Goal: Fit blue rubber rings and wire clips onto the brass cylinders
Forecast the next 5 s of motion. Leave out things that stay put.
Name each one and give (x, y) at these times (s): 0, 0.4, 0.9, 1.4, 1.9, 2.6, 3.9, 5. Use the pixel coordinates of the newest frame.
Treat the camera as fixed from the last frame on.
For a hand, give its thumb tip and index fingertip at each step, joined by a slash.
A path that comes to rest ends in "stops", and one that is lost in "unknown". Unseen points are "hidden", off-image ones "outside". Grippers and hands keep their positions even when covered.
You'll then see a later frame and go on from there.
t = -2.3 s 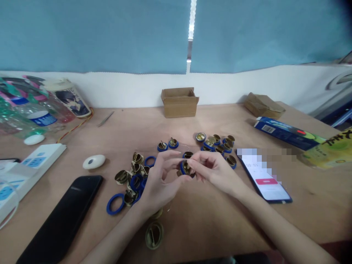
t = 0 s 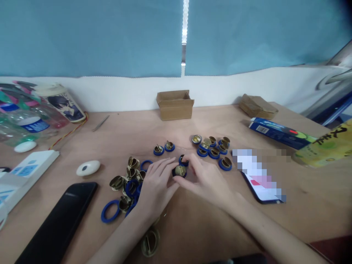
small brass cylinder with blue ring: (180, 172) (185, 163) (183, 136) stops
medium brass cylinder: (153, 221) (153, 221) (153, 221) (149, 219) (172, 165) (153, 148) (168, 159) (172, 165)
blue rubber ring: hidden hidden hidden hidden hidden (145, 199) (174, 159) (173, 160)
left hand: (177, 174)/(180, 165) (187, 180)/(176, 157) (169, 168)/(171, 170) (138, 147)/(141, 147) (175, 175)/(177, 156) (157, 153)/(155, 147) (172, 167)/(168, 149) (168, 163)/(175, 153)
right hand: (178, 177)/(182, 165) (190, 159)/(188, 155) (183, 131)/(183, 132) (155, 212)/(159, 208) (178, 158)/(177, 160) (152, 204)/(141, 198) (176, 168)/(178, 153) (180, 164)/(178, 162)

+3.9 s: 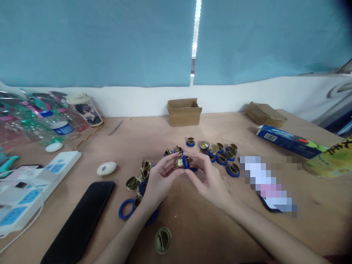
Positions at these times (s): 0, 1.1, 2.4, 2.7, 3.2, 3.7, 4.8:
medium brass cylinder: (180, 162) (184, 168) (186, 168) (188, 166) (187, 166) (185, 167) (175, 161)
blue rubber ring: (185, 162) (184, 163) (186, 165) (188, 166) (187, 165) (185, 163) (175, 161)
left hand: (184, 170)/(179, 153) (179, 166)/(186, 157) (183, 165)/(186, 167) (187, 168)/(187, 164) (187, 170)/(184, 165) (183, 164)/(185, 156) (182, 167)/(176, 154)
right hand: (188, 171)/(190, 157) (191, 167)/(188, 166) (193, 165)/(191, 168) (195, 164)/(197, 174) (192, 168)/(195, 178) (193, 170)/(192, 172) (172, 222)/(173, 205)

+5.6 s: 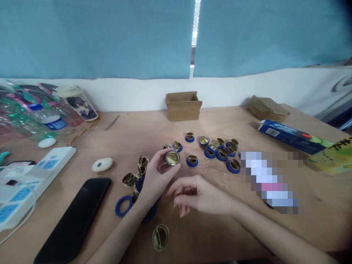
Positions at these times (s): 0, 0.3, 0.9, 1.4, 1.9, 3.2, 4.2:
medium brass cylinder: (172, 158) (176, 161) (184, 168) (184, 172) (182, 172) (186, 173) (185, 171)
blue rubber ring: (172, 158) (176, 161) (183, 168) stops
thin wire clip: (175, 204) (191, 174) (189, 170) (189, 171) (186, 172) (189, 171) (189, 170)
left hand: (180, 165)/(173, 151) (182, 168)/(180, 154) (186, 174)/(189, 160) (183, 174)/(189, 163) (181, 175)/(188, 164) (189, 177)/(191, 164) (188, 178)/(188, 162)
right hand: (173, 202)/(168, 200) (194, 170)/(190, 164) (193, 164)/(193, 164) (191, 173)/(193, 173) (186, 177)/(191, 177) (187, 165)/(194, 172) (190, 166)/(193, 171)

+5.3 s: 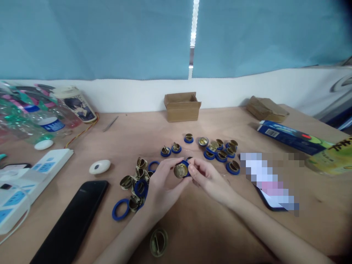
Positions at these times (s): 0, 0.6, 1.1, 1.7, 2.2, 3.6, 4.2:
medium brass cylinder: (180, 171) (181, 174) (181, 173) (200, 152) (217, 182) (222, 200) (222, 200)
blue rubber ring: (184, 168) (181, 174) (181, 174) (199, 154) (216, 185) (221, 202) (221, 202)
large brass cylinder: (158, 242) (158, 242) (158, 242) (158, 242) (158, 242) (163, 232) (180, 187)
large blue rubber ring: hidden hidden hidden hidden hidden (146, 216) (170, 186)
left hand: (187, 175)/(184, 161) (191, 179)/(186, 162) (190, 180)/(184, 166) (188, 179)/(181, 159) (179, 173)/(179, 173) (150, 219)/(144, 207) (172, 195)/(166, 180)
right hand: (186, 165)/(189, 175) (185, 163)/(186, 173) (183, 164)/(186, 173) (204, 150)/(205, 155) (220, 178)/(224, 183) (162, 245)/(164, 228) (181, 196)/(172, 182)

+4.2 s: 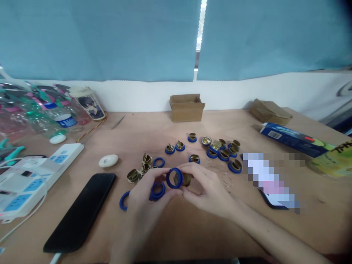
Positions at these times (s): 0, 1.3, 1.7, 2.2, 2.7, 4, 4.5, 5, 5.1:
large brass cylinder: (184, 179) (176, 171) (175, 176) (177, 212) (176, 211) (182, 180) (181, 178) (181, 182) (182, 183)
large blue rubber ring: (174, 178) (176, 171) (175, 174) (177, 214) (174, 211) (182, 178) (181, 177) (181, 181) (181, 181)
left hand: (176, 187)/(170, 173) (172, 177)/(169, 165) (168, 177)/(167, 169) (168, 177)/(168, 170) (160, 175)/(163, 173) (177, 180)/(178, 179) (174, 179)/(175, 178) (184, 188)/(182, 172) (183, 189)/(181, 172)
right hand: (184, 188)/(177, 175) (183, 173)/(181, 166) (181, 177)/(177, 170) (176, 193)/(166, 181) (182, 218)/(182, 216) (189, 179)/(175, 177) (189, 183)/(175, 176) (187, 183)/(174, 180) (187, 183)/(174, 180)

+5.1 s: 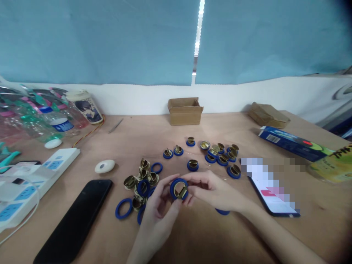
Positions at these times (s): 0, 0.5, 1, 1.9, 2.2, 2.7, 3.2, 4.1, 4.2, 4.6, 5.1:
large brass cylinder: (180, 191) (183, 189) (183, 193) (188, 160) (189, 158) (187, 159) (189, 161) stops
large blue rubber ring: (179, 189) (182, 188) (183, 186) (187, 160) (188, 160) (186, 160) (188, 162) stops
left hand: (181, 197)/(180, 178) (176, 191)/(182, 181) (176, 191)/(180, 184) (192, 169)/(189, 152) (194, 165)/(189, 152) (193, 166)/(186, 154) (194, 167)/(189, 155) stops
right hand: (186, 191)/(172, 187) (188, 188)/(178, 189) (190, 184)/(184, 190) (211, 175)/(211, 170) (206, 169)/(207, 167) (201, 168)/(203, 169) (210, 170)/(206, 169) (211, 175)/(211, 174) (210, 175)/(211, 173) (211, 175)/(208, 172) (209, 172)/(209, 172)

